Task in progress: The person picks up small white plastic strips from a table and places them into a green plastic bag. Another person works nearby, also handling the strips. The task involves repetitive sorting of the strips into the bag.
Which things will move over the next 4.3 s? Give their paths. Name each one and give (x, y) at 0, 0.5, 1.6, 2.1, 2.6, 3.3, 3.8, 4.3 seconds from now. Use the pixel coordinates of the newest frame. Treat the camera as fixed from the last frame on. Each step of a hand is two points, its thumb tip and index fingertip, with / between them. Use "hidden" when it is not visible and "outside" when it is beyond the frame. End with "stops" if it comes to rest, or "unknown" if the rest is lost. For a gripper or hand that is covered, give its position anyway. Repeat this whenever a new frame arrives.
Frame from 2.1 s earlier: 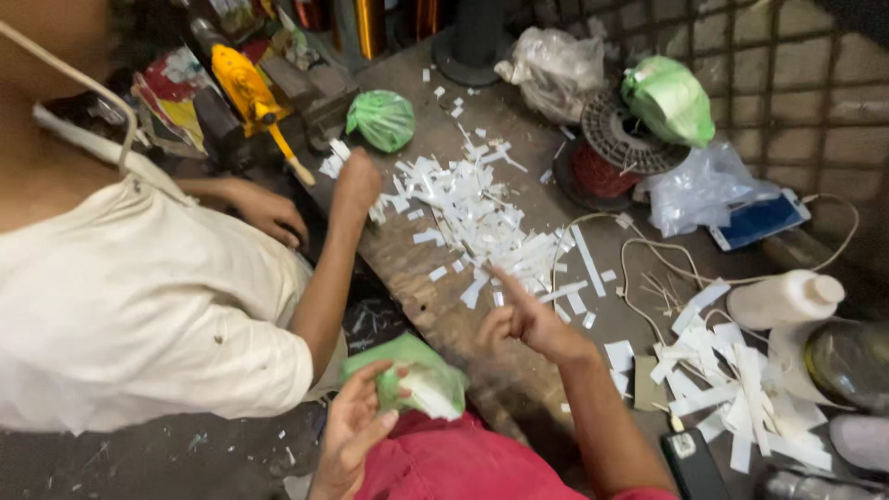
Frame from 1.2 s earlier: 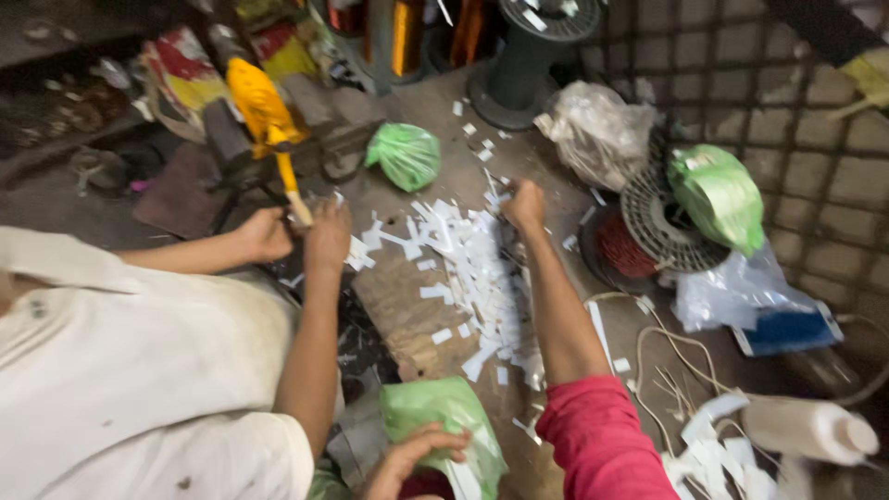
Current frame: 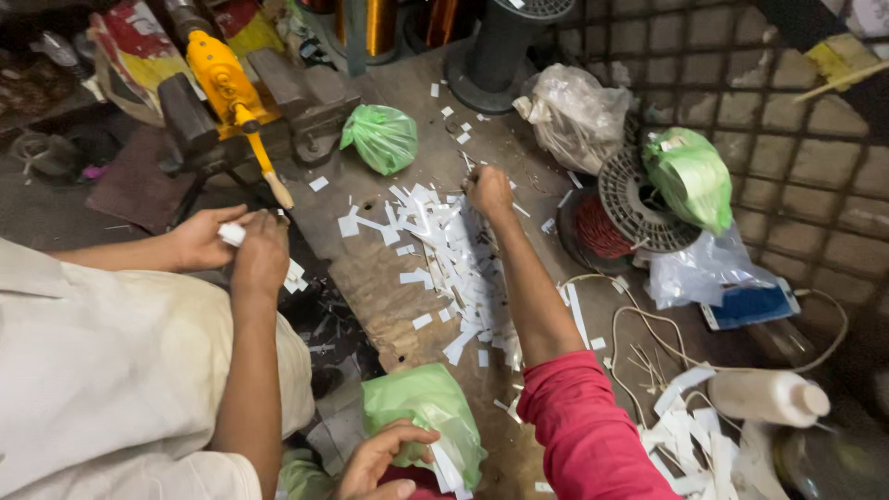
open green plastic bag of white strips: (422, 421) (415, 427) (433, 451) (425, 444) (416, 440) (428, 443) (430, 448) (401, 499)
left hand: (407, 490)/(434, 441) (402, 495)/(433, 446) outside/(445, 479) outside/(442, 468) outside/(432, 473) outside/(438, 477) outside/(437, 481) outside/(389, 498)
right hand: (465, 185)/(472, 180) (463, 177)/(469, 172) (472, 211)/(472, 202) (425, 222)/(419, 213) (454, 208)/(446, 197) (404, 236)/(395, 218) (481, 225)/(480, 212) (536, 272)/(539, 259)

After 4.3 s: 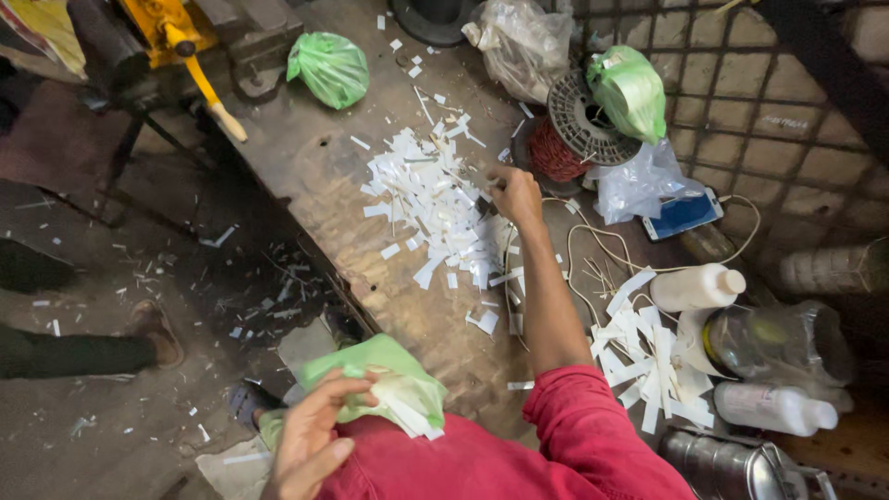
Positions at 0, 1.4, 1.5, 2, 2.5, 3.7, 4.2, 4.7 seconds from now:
open green plastic bag of white strips: (378, 383) (341, 357) (332, 365) (323, 368) (321, 355) (325, 351) (339, 354) (333, 355)
small bunch of white plastic strips: hidden hidden hidden hidden hidden (386, 239) (403, 230) (398, 222)
left hand: (345, 450)/(366, 386) (317, 435)/(337, 373) (308, 439)/(327, 377) (299, 442)/(318, 379) (305, 438)/(324, 372) (305, 428)/(328, 367) (311, 434)/(334, 370) (315, 433)/(338, 371)
right hand: (490, 187)/(492, 174) (453, 179)/(451, 171) (443, 182)/(439, 176) (471, 156)/(464, 140) (377, 192)/(377, 184) (398, 244)/(392, 230) (404, 242)/(403, 236) (404, 230)/(400, 216)

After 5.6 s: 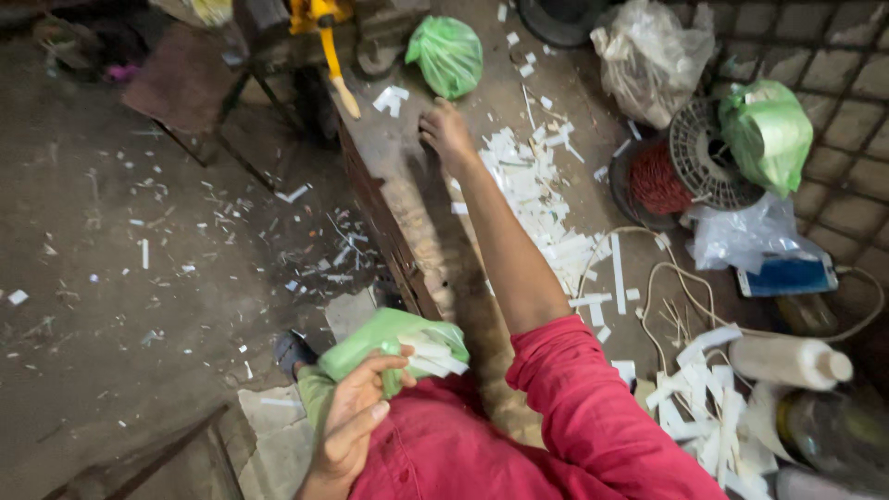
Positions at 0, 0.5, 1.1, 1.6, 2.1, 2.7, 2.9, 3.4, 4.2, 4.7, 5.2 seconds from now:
open green plastic bag of white strips: (396, 349) (362, 368) (375, 400) (363, 408) (348, 371) (374, 351) (390, 342) (395, 346) (375, 353) (401, 350) (398, 350)
left hand: (380, 415)/(405, 363) (385, 387)/(403, 348) (388, 399)/(394, 365) (399, 400)/(405, 367) (379, 357)/(387, 333) (383, 380)/(384, 348) (372, 388)/(370, 357) (400, 373)/(366, 343) (381, 380)/(373, 367) (404, 393)/(394, 369) (399, 401)/(395, 389)
right hand: (432, 112)/(434, 98) (407, 114)/(414, 76) (549, 245)/(561, 220) (496, 263)/(500, 234) (402, 310)/(389, 277) (413, 304)/(404, 265) (426, 305)/(413, 265) (419, 327)/(396, 286) (413, 316)/(398, 286) (438, 300)/(417, 281) (438, 303)/(417, 284)

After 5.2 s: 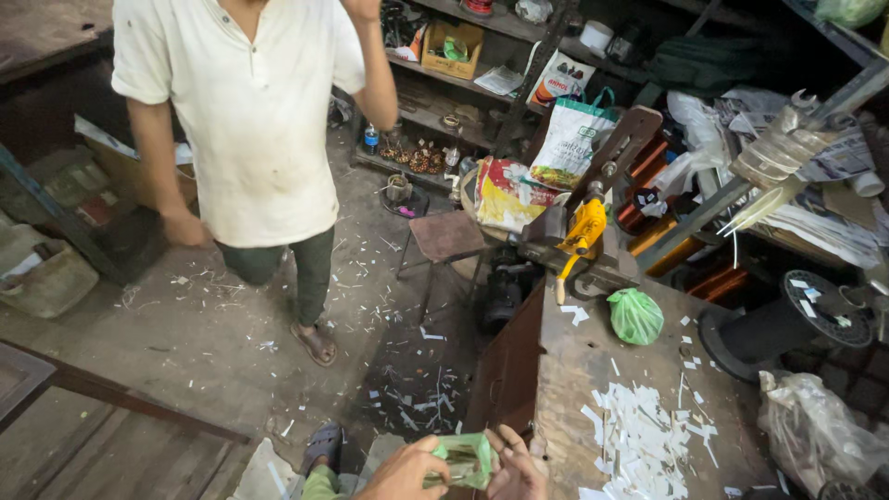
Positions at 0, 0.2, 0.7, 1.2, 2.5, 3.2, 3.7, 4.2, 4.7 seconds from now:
open green plastic bag of white strips: (461, 460) (465, 466) (461, 454) (461, 464) (466, 487) (460, 482) (455, 479) (461, 490) (465, 494)
left hand: (442, 495)/(444, 483) (442, 485)/(443, 477) (445, 489)/(447, 481) (439, 481)/(441, 464) outside/(457, 480) outside/(460, 488) outside/(460, 492) outside/(464, 489) outside/(462, 482)
right hand: (512, 453)/(502, 428) (512, 456)/(502, 432) (513, 456)/(500, 430) (515, 467)/(507, 447) (558, 427)/(560, 418) (563, 383)/(563, 383) (537, 365)/(545, 346) (532, 340)/(547, 320) outside

